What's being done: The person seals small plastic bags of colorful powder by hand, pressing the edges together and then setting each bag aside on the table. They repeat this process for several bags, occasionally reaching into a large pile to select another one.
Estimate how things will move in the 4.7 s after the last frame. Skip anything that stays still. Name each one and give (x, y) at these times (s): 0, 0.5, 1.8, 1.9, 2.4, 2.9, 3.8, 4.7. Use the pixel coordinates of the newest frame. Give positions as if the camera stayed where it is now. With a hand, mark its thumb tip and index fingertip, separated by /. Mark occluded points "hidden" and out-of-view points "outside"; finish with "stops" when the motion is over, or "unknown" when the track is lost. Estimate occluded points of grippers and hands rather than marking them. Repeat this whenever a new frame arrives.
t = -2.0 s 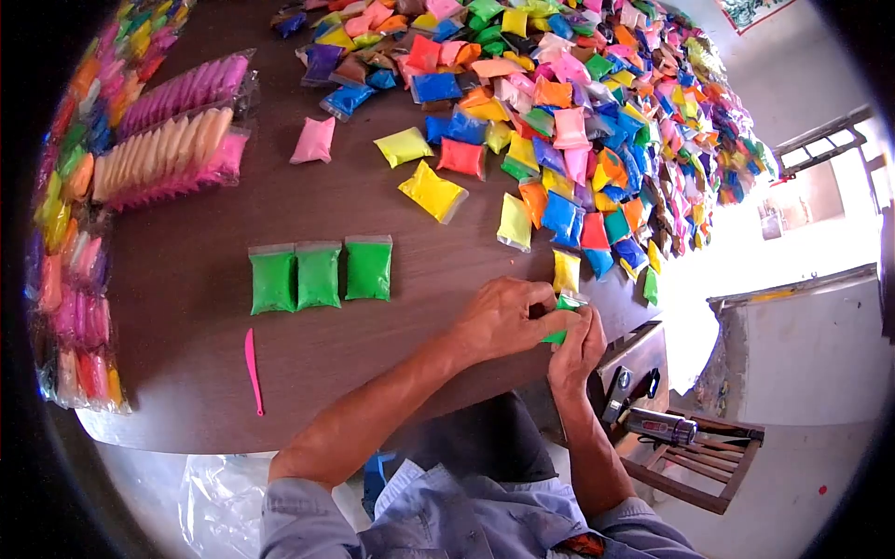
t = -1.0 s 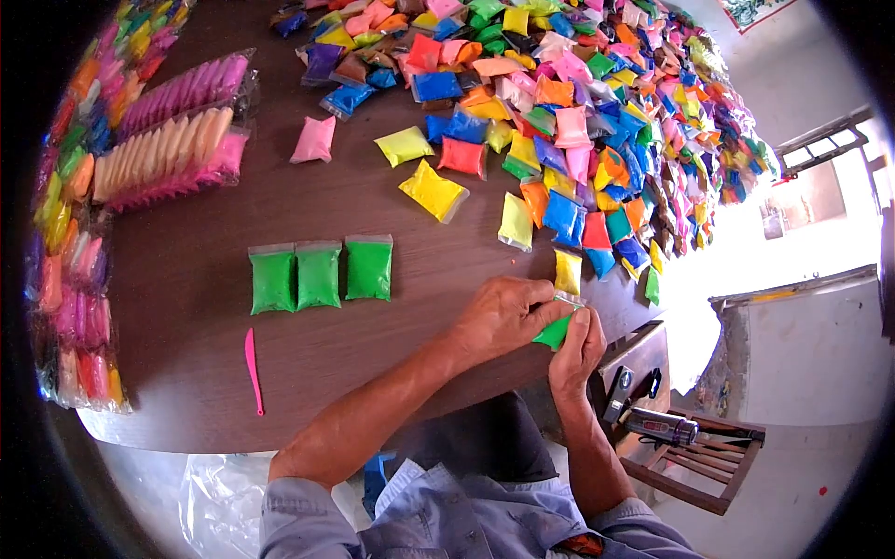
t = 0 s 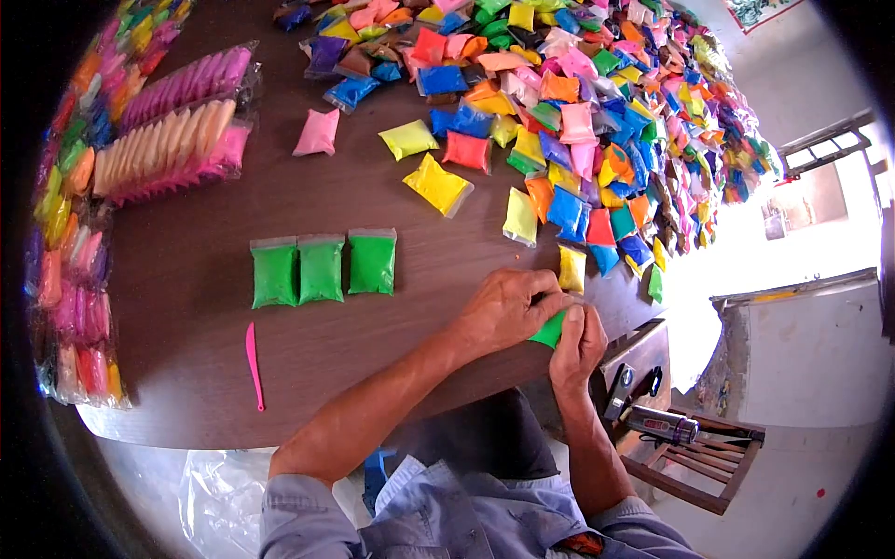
green powder bag: (554, 326) (555, 325) (564, 319) (565, 320) (567, 318) (569, 314) (563, 319) (554, 315)
left hand: (564, 303)/(554, 297) (570, 304)/(552, 299) (569, 309)/(543, 308) (570, 311)/(542, 308) (571, 311)/(543, 309) (572, 315)/(542, 312) (573, 309)/(545, 305) (550, 301)/(542, 299)

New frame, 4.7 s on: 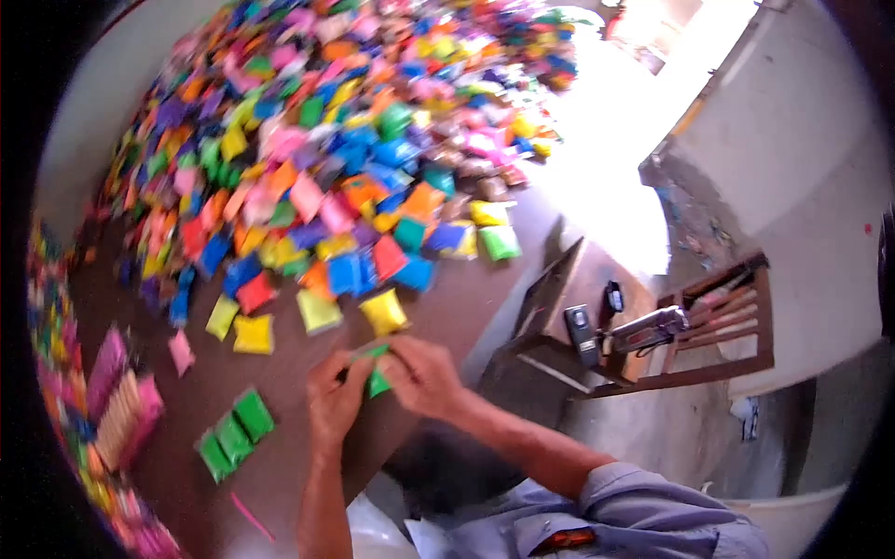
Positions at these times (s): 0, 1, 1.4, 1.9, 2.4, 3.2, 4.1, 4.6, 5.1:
green powder bag: (376, 370) (372, 399) (375, 395) (367, 389) (359, 380) (363, 383) (371, 383) (372, 386) (373, 392)
left hand: (366, 361)/(363, 363) (373, 385)/(371, 388) (368, 391)/(380, 398) (369, 390)/(370, 387) (357, 389)/(350, 382) (357, 389)/(346, 382) (356, 386)/(358, 386) stops
right hand: (384, 358)/(384, 350) (381, 396)/(375, 378) (383, 395)/(378, 378) (379, 391)/(376, 373) (379, 387)/(376, 369) (378, 380)/(376, 371) (382, 384)/(386, 375) (384, 389)/(386, 379) (383, 392)/(385, 382)

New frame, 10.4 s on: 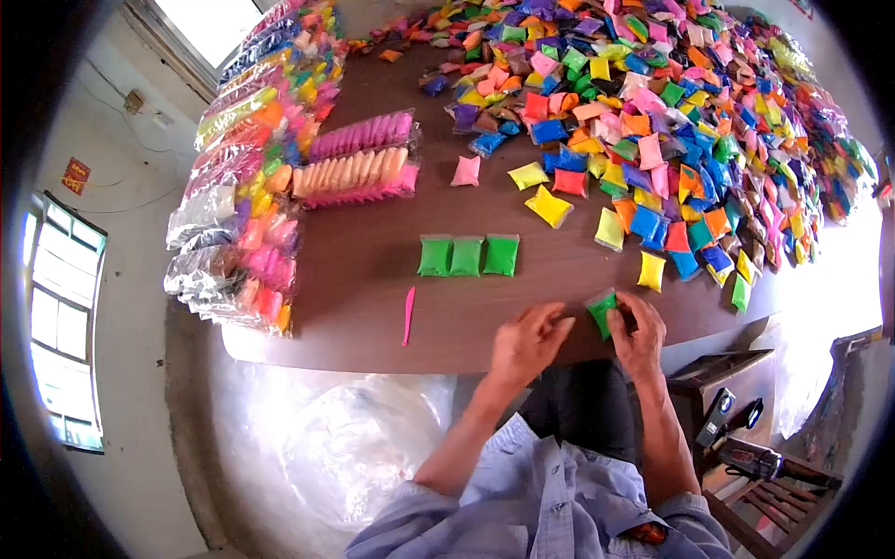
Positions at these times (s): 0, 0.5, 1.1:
left hand: (567, 321)/(559, 309) (408, 325)/(401, 323) (401, 330)/(400, 327)

